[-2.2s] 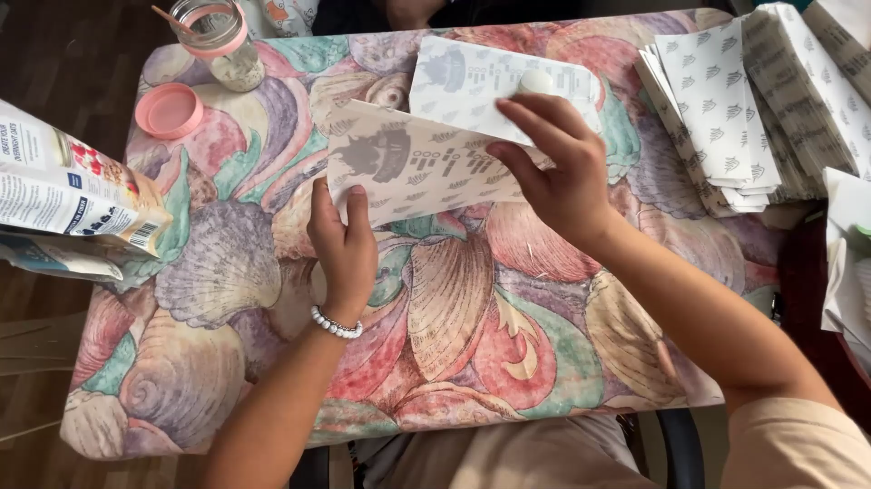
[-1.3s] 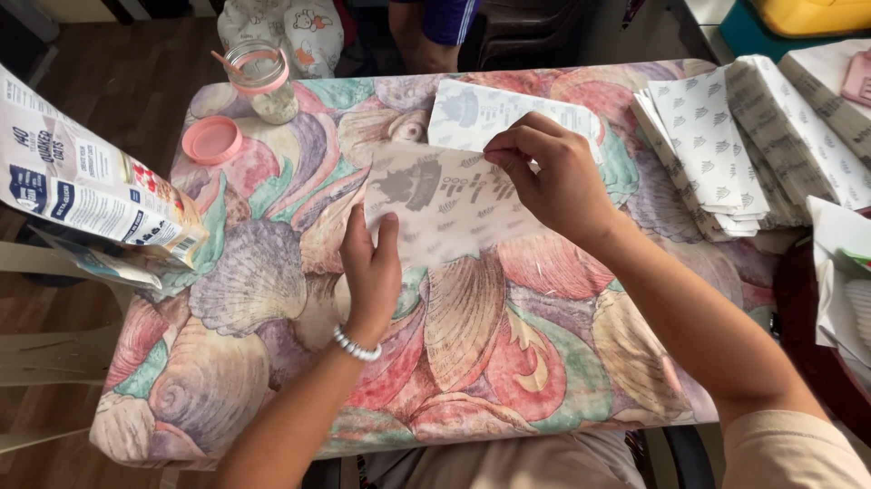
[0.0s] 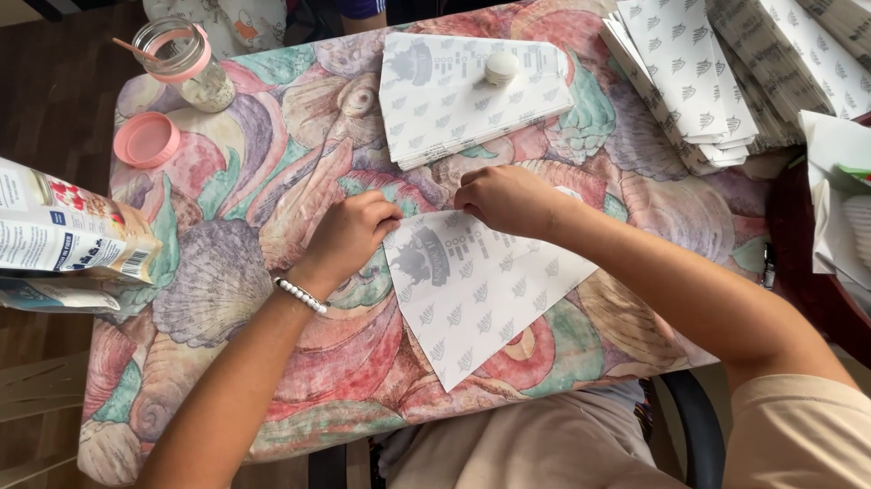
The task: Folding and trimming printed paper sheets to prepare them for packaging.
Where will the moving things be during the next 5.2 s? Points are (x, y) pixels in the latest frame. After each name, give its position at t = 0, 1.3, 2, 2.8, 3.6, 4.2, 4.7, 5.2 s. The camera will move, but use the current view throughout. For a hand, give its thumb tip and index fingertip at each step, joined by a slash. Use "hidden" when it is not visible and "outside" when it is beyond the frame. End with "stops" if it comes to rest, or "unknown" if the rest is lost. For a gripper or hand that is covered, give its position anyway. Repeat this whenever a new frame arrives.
printed paper sheet: (476, 285) (477, 288) (477, 286) (487, 286) (492, 282) (491, 288) (496, 282) (493, 281)
left hand: (397, 221)/(399, 220) (400, 225)/(399, 233) (369, 233)/(368, 239) (409, 250)/(421, 220) (422, 247)/(440, 210) (424, 257)/(448, 218) (437, 245)/(459, 210) (447, 242)/(467, 217)
right hand: (466, 211)/(467, 214) (469, 215)/(445, 222) (470, 223)/(437, 229) (487, 217)/(467, 221) (538, 200)/(522, 200) (536, 211)/(509, 212) (548, 211)/(531, 211) (543, 212)/(505, 209)

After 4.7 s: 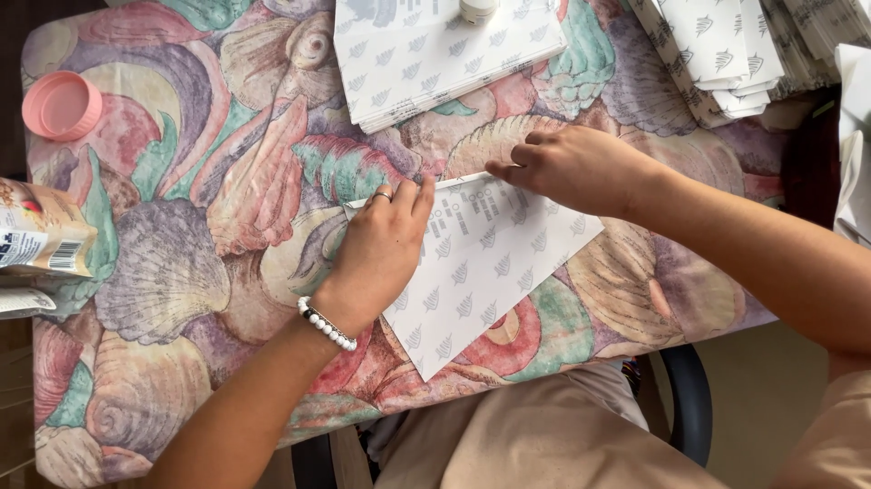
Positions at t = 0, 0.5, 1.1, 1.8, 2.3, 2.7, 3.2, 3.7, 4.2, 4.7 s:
left hand: (406, 222)/(429, 181) (418, 219)/(440, 189) (433, 221)/(463, 176) (433, 222)/(460, 178) (417, 218)/(441, 185) (389, 235)/(401, 199) (393, 233)/(407, 194) stops
right hand: (532, 178)/(513, 178) (526, 180)/(483, 178) (541, 169)/(532, 174) (556, 160)/(552, 158) (503, 202)/(491, 188) (547, 192)/(539, 187) (491, 191)/(484, 190) (539, 184)/(532, 191) (437, 201)/(433, 201) (564, 161)/(565, 167)

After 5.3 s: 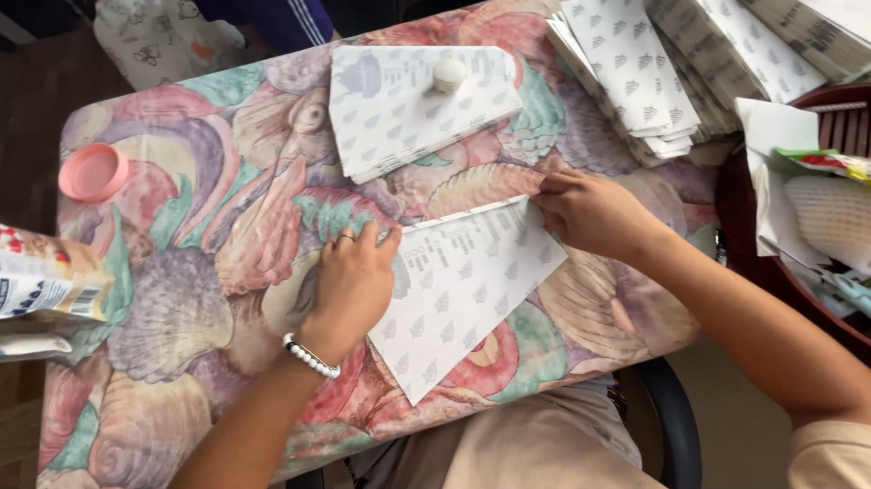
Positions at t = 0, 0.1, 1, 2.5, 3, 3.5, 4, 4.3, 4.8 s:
printed paper sheet: (452, 283) (452, 285) (466, 179) (443, 255) (465, 252) (484, 269) (482, 263) (474, 263) (475, 265)
left hand: (379, 264)/(395, 236) (398, 252)/(388, 228) (409, 176)/(405, 169) (361, 252)/(369, 245) (363, 266)/(372, 258) (387, 318)/(393, 307) (386, 317)/(391, 310) (386, 319)/(392, 309) (377, 322)/(391, 313)
right hand: (544, 217)/(542, 209) (576, 202)/(557, 198) (539, 185)/(564, 93) (421, 250)/(417, 238) (434, 329)/(429, 323) (447, 340)/(432, 330) (430, 309)/(433, 311) (455, 303)/(455, 305) (485, 298)/(489, 300)

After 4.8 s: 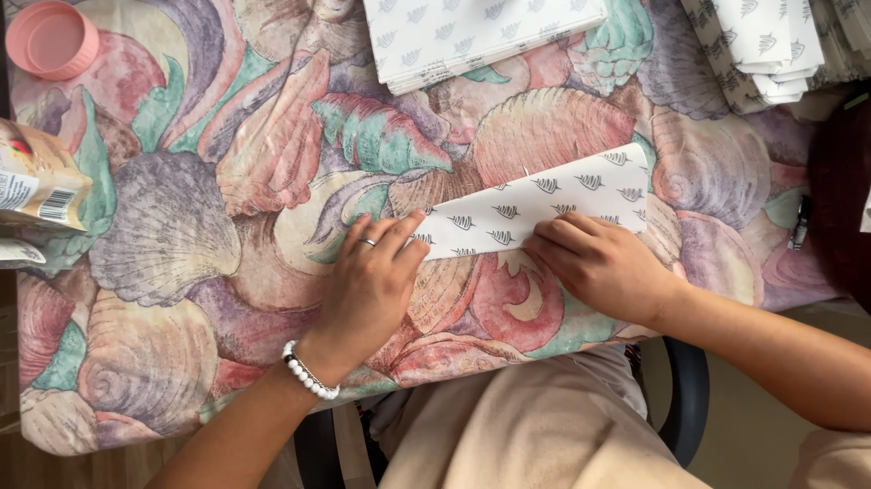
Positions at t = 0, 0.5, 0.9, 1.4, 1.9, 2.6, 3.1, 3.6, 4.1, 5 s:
printed paper sheet: (531, 208) (528, 210) (531, 210) (529, 208) (527, 208) (559, 198) (556, 197) (534, 207) (526, 201) (524, 207)
left hand: (407, 262)/(424, 254) (411, 269)/(437, 246) (411, 266)/(435, 251) (420, 277)/(441, 260) (425, 259)/(440, 253) (420, 256)/(436, 260) (414, 260)/(436, 257) (398, 263)/(453, 238) (453, 272)/(464, 255) (428, 261)/(480, 234)
right hand: (541, 248)/(542, 251) (555, 247)/(551, 247) (569, 246)/(566, 246) (539, 249)/(541, 252) (565, 242)/(566, 246) (462, 243)/(446, 218) (462, 226)/(457, 210) (611, 157)/(618, 141) (576, 242)/(564, 235) (543, 186)/(539, 162)

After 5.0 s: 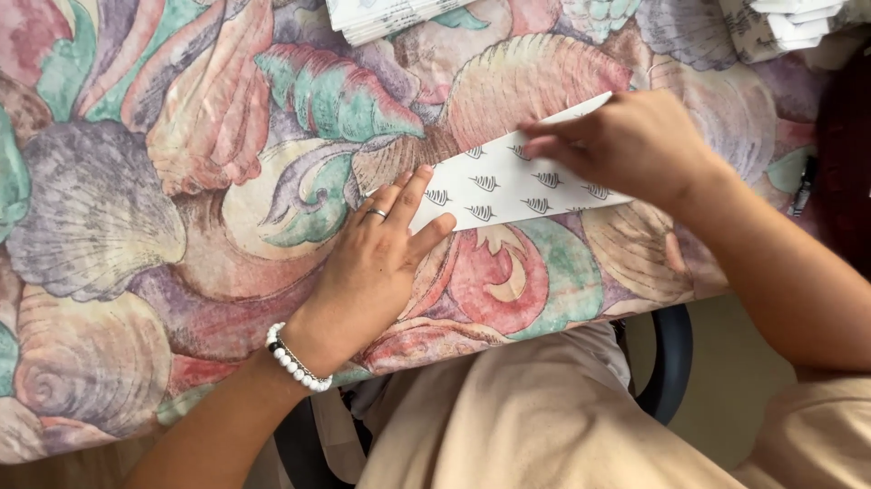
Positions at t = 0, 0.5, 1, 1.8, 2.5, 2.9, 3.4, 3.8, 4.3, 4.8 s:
printed paper sheet: (510, 177) (510, 165) (507, 162) (531, 161) (567, 13) outside outside stops
printed paper sheet: (388, 11) (388, 11) (388, 11) (388, 11) (388, 11) (388, 11) (388, 11) (388, 11) outside outside
left hand: (405, 240)/(462, 209) (408, 241)/(472, 214) (385, 244)/(435, 204) (485, 185)/(485, 138) outside/(583, 2) outside outside outside (381, 24)/outside (379, 9)/outside
right hand: (531, 152)/(527, 124) (558, 219)/(542, 215) (466, 233)/(438, 178) (673, 134)/(671, 115) (666, 22)/(661, 10) outside unknown

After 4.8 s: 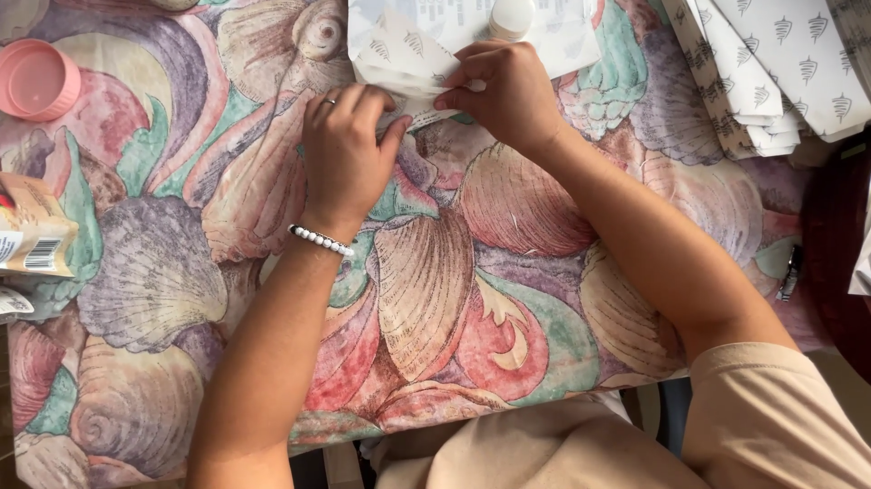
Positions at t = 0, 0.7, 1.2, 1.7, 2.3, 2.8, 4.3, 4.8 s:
printed paper sheet: (449, 43) (453, 31) (451, 25) (410, 59) (405, 68) outside (414, 149) (413, 152)
small white round jar: (510, 19) (510, 19) (510, 19) (510, 19) (471, 60) outside (542, 20) (542, 20)
left hand: (408, 118)/(387, 106) (392, 102)/(394, 95) (386, 93)/(369, 77) (274, 45)/(319, 42) (322, 16)/(340, 44) (323, 33)/(322, 24) unknown
right hand: (432, 100)/(442, 89) (429, 102)/(428, 94) (440, 71)/(432, 65) (412, 128)/(398, 111) (452, 80)/(453, 41) outside (526, 138)/(529, 109) (525, 138)/(527, 110)

